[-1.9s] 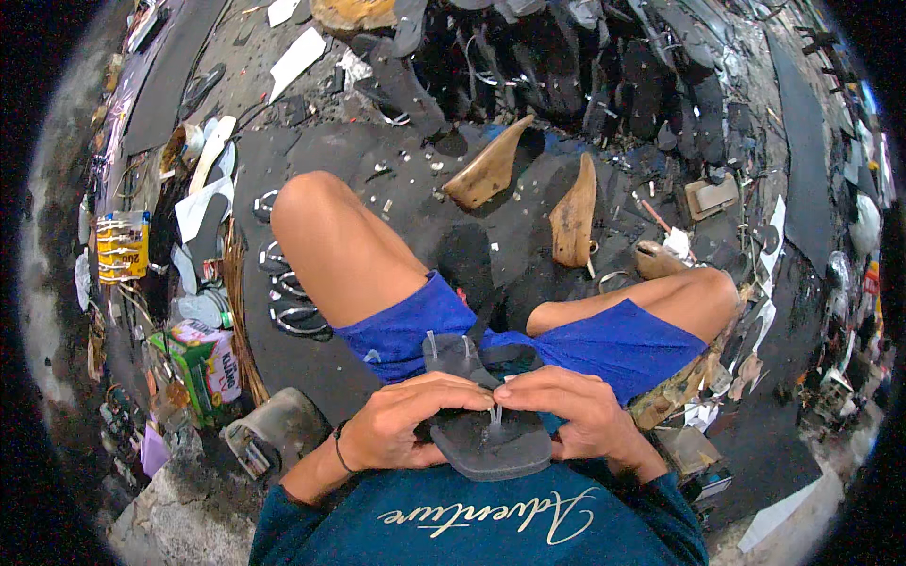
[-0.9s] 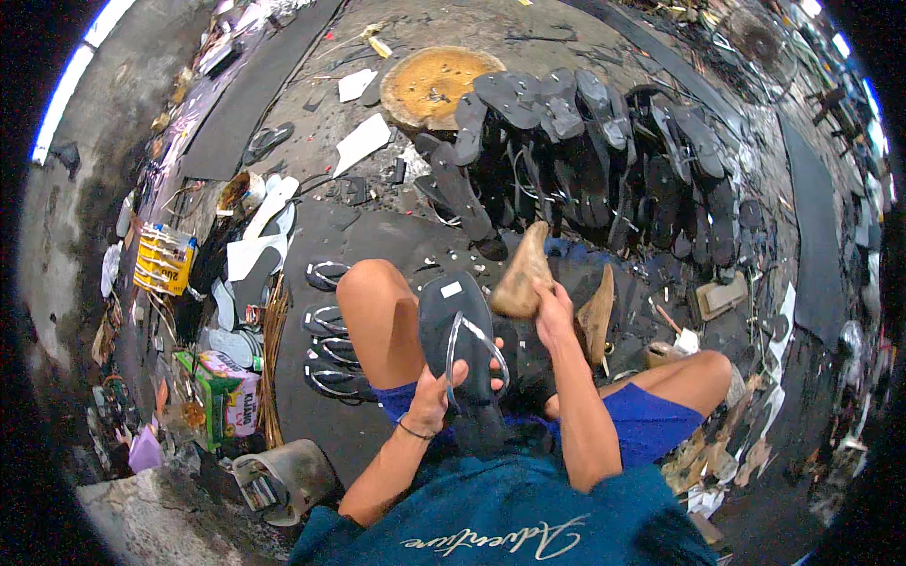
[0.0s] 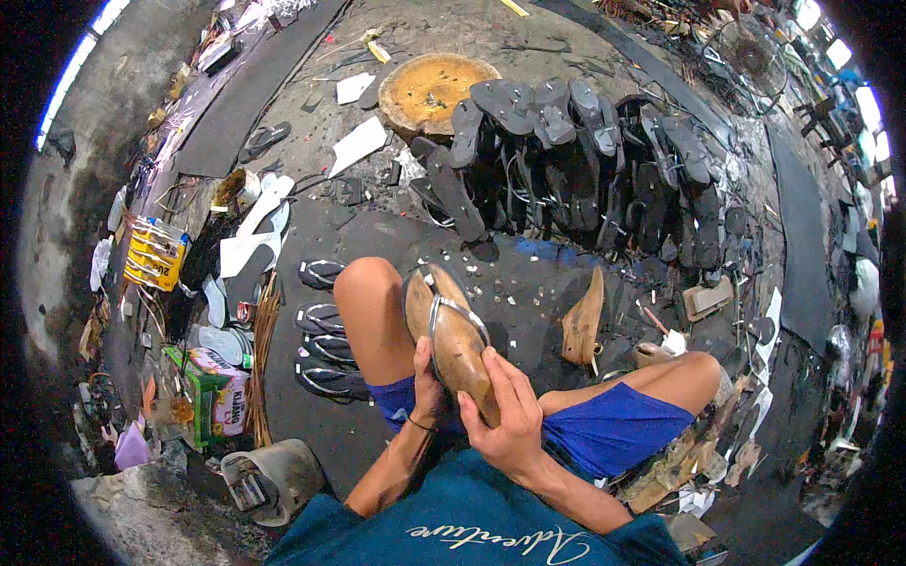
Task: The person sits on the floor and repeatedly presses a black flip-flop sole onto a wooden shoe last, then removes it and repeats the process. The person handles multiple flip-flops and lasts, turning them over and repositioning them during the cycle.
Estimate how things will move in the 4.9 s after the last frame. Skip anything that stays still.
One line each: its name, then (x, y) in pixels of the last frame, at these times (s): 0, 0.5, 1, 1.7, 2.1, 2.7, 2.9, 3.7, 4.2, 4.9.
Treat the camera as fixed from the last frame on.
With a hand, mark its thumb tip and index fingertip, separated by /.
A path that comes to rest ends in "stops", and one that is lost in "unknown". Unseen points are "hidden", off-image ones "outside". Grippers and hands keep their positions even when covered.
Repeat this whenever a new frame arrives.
wooden shoe last: (456, 344) (490, 326) (497, 409) (499, 331) (580, 413) (594, 442) (620, 434) (532, 344) (537, 323) (533, 313)
black flip-flop with silver straps: (442, 325) (486, 309) (518, 384) (483, 308) (553, 385) (575, 405) (608, 391) (494, 328) (462, 314) (314, 235)
left hand: (413, 333)/(460, 322) (492, 329)/(488, 308) (440, 464)/(485, 375) (533, 418)/(462, 310) (526, 383)/(525, 367) (518, 463)/(504, 481) (529, 442)/(548, 423) (472, 375)/(493, 322) (429, 261)/(491, 255) (325, 266)/(331, 262)
right hand: (466, 394)/(492, 351) (482, 410)/(536, 347) (527, 429)/(509, 441) (486, 465)/(526, 372) (611, 443)/(555, 388) (615, 482)/(579, 426) (596, 463)/(602, 388) (532, 391)/(551, 346) (536, 340)/(550, 317) (577, 171)/(596, 156)

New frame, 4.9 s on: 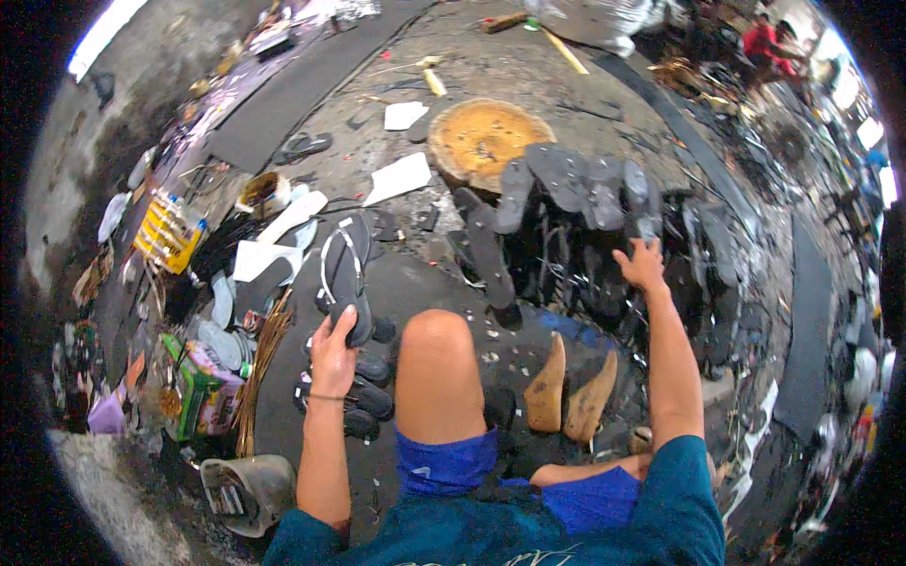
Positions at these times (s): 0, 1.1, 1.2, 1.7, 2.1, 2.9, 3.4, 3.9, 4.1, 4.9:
wooden shoe last: (590, 399) (590, 399) (590, 399) (590, 399) (607, 387) (480, 431) (523, 395) (511, 413) (505, 423) (514, 435)
black flip-flop with silver straps: (345, 276) (373, 276) stops
black flip-flop with silver straps: (641, 202) (565, 469) (569, 500) (538, 538) (528, 463) (484, 426) (543, 402) (541, 424) (540, 433) (547, 429)
left hand: (352, 313)/(358, 307) (522, 480)/(538, 447) (516, 501)/(537, 471) (491, 552)/(507, 533) (504, 465)/(506, 431) (422, 403)/(483, 392) (511, 444)/(493, 381) (520, 449)/(506, 381) (526, 453)/(512, 385) (501, 503)/(495, 412)
right hand: (613, 254)/(634, 239) (540, 480)/(554, 475) (548, 504)/(573, 492) outside/(521, 536) (568, 407)/(610, 390) (473, 478)/(512, 440) (499, 473)/(551, 427) (483, 488)/(544, 437) (482, 495)/(531, 451) (532, 500)/(549, 462)

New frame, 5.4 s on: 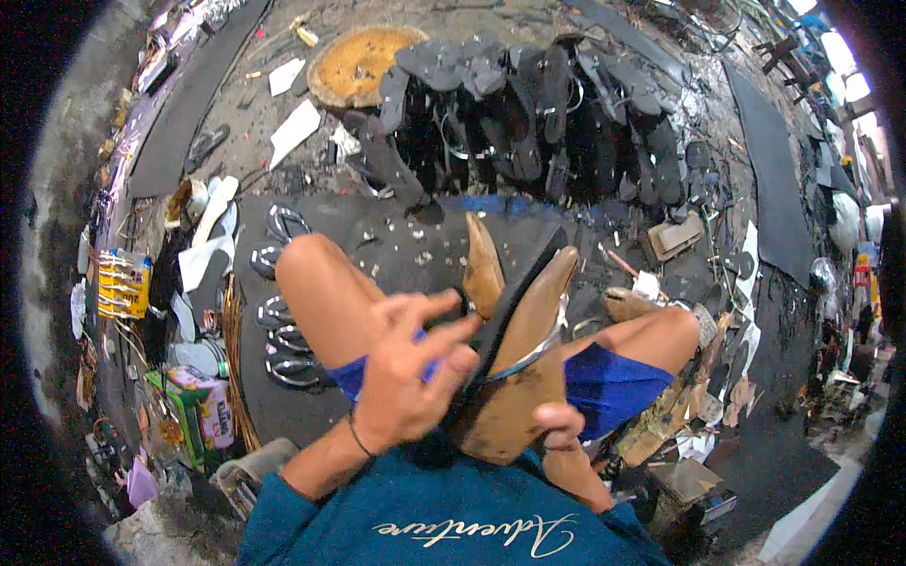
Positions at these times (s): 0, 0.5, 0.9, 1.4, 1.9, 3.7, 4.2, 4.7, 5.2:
wooden shoe last: (527, 365) (551, 409) (581, 433) (480, 372) (484, 272) (527, 221) (527, 221) (498, 295) (379, 316)
black flip-flop with silver straps: (507, 323) (523, 377) (570, 375) (491, 328) (389, 185) (317, 217) stops
black flip-flop with silver straps: (392, 167) (392, 167) (392, 167) (392, 167) hidden (474, 451) (412, 348) (413, 302) (377, 311)
left hand: (487, 364)/(473, 325) (483, 422)/(465, 447) (487, 413)/(509, 404) (454, 379)/(447, 348) (347, 195)/(390, 181) (469, 480)/(472, 448) (416, 366)/(395, 332) (412, 295)/(432, 281) (348, 328)/(405, 300)
right hand: (540, 412)/(505, 341) (591, 434)/(539, 392) (570, 420)/(538, 368) (455, 380)/(480, 338) (508, 310)/(516, 265) (527, 485)/(495, 447) (511, 300)/(522, 249) (552, 332)/(529, 316) (410, 373)/(428, 323)

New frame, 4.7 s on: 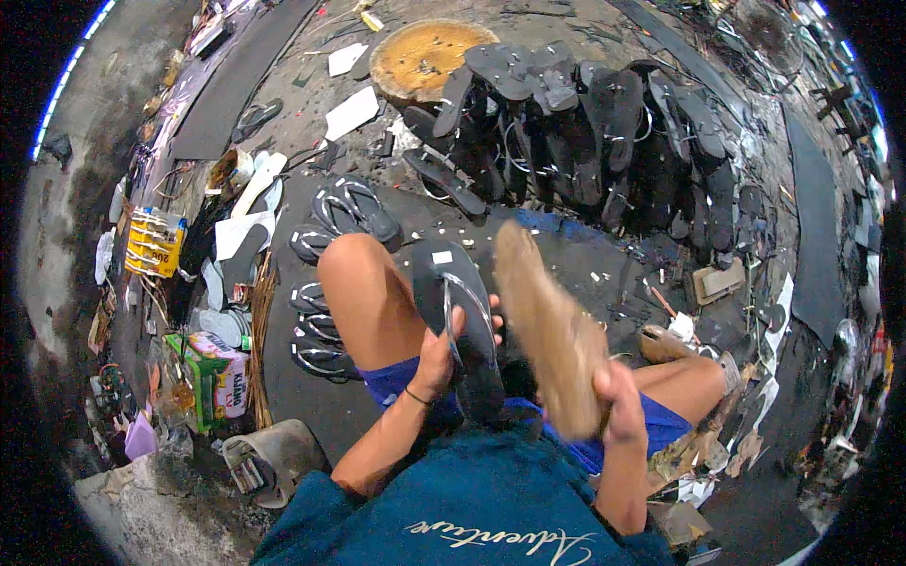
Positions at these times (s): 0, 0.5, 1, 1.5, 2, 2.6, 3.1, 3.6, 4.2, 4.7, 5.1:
wooden shoe last: (552, 333) (431, 336) (467, 291) (460, 335) (471, 416) (460, 339) (581, 427) (577, 448) (616, 481) (498, 414) (544, 340)
black flip-flop with silver straps: (459, 318) (423, 323) (463, 268) (453, 304) (491, 387) (446, 309) (567, 395) (558, 416) (623, 421) (517, 355) (502, 325)
left hand: (459, 310)/(480, 297) (387, 330)/(449, 311) (460, 337)/(469, 290) (414, 339)/(459, 309) (405, 485)/(462, 384) (478, 427)/(433, 320) (515, 393)/(504, 388) (498, 467)/(487, 481) (528, 453)/(542, 432) (479, 408)/(480, 366) (478, 339)/(490, 288)
right hand: (592, 370)/(571, 348) (446, 390)/(474, 345) (471, 377)/(503, 323) (468, 417)/(522, 349) (515, 441)/(491, 443) (476, 463)/(526, 371) (619, 448)/(571, 376) (613, 481)/(571, 439) (612, 501)/(598, 385) (485, 407)/(532, 360) (538, 402)/(558, 352)

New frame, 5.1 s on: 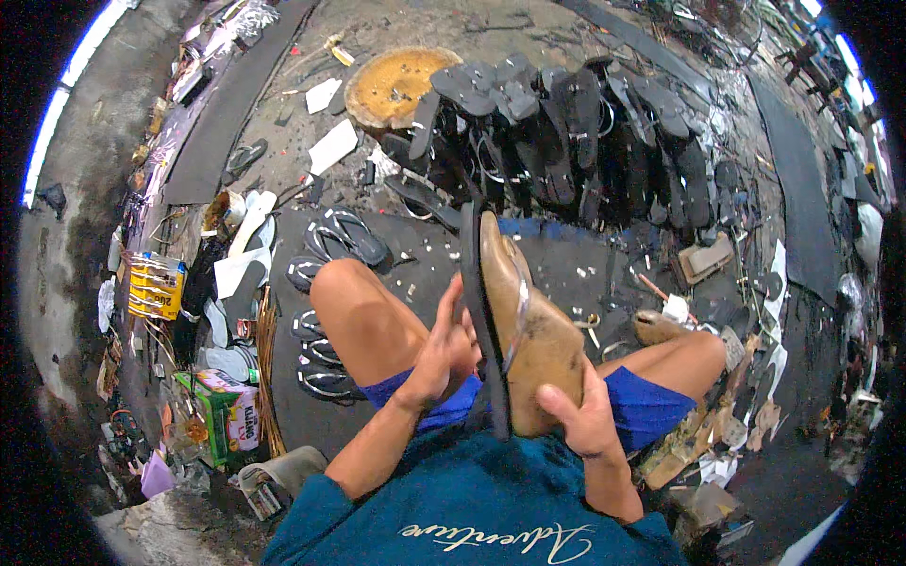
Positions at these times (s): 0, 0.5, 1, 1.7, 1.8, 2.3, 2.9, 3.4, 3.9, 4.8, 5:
wooden shoe last: (518, 262) (518, 262) (518, 262) (518, 262) (518, 262) (518, 262) (518, 262) (523, 284) (520, 367) (462, 285) (461, 316)
wooden shoe last: (531, 333) (574, 308) (577, 295) stops
black flip-flop with silver straps: (484, 318) (469, 293) (471, 283) (310, 271) stops
black flip-flop with silver straps: (423, 201) (423, 201) (423, 201) (435, 216) (422, 266) (488, 444) (496, 444) (473, 371) (430, 295) (453, 259) (461, 282)
left hand: (463, 335)/(473, 290) (419, 237)/(486, 234) (456, 344)/(460, 321) (349, 283)/(322, 259) (390, 277)/(362, 248) (478, 470)/(488, 435) (489, 472)/(489, 446) (483, 394)/(493, 357) (420, 287)/(447, 288) (473, 314)/(442, 276) (483, 317)/(447, 290)
right hand: (530, 389)/(547, 342) (578, 335)/(593, 310) (479, 238)/(479, 215) (485, 266)/(487, 247) (498, 323)/(497, 296) (519, 475)/(506, 436) (522, 476)/(514, 452) (507, 323)/(530, 280) (571, 403)/(533, 381) (469, 364)/(511, 311) (468, 389)/(511, 324)

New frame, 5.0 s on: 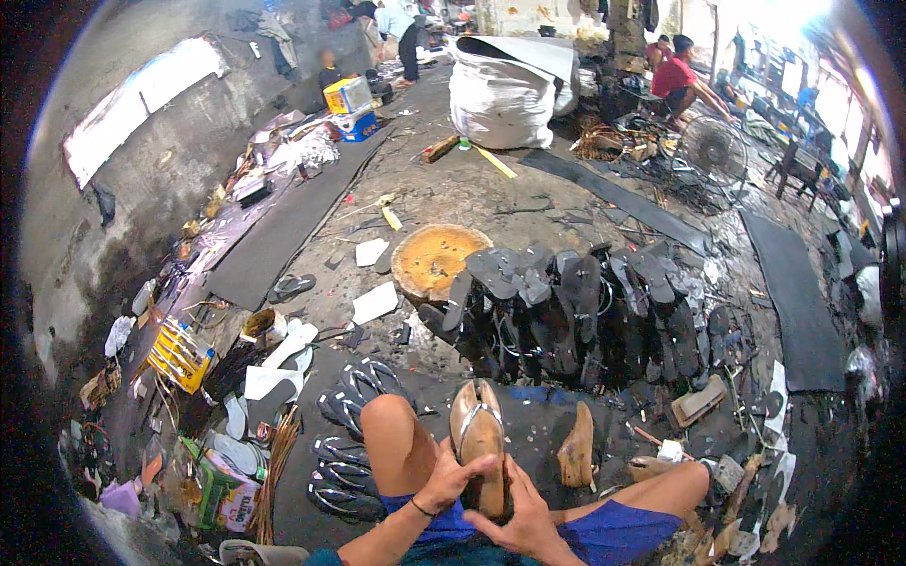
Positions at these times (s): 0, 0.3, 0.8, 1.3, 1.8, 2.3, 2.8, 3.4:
wooden shoe last: (478, 444) (478, 455) (480, 513) (469, 503) (456, 491) (500, 451) (581, 521) (567, 532)
black flip-flop with silver straps: (477, 430) (473, 441) (498, 488) (494, 485) (477, 481) (490, 432) (568, 487) (548, 507)
left hand: (492, 457)/(464, 437) (479, 461)/(478, 445) outside/(480, 493) (452, 555)/(471, 488) (474, 536)/(471, 472) (524, 513)/(470, 433) (515, 501)/(510, 506) (497, 550)/(490, 564)
right hand: (474, 508)/(514, 462) (481, 525)/(507, 479) (519, 541)/(508, 556) (507, 526)/(487, 535) (472, 540)/(460, 537) (486, 549)/(516, 485) (614, 534)/(568, 492) outside/(545, 534)

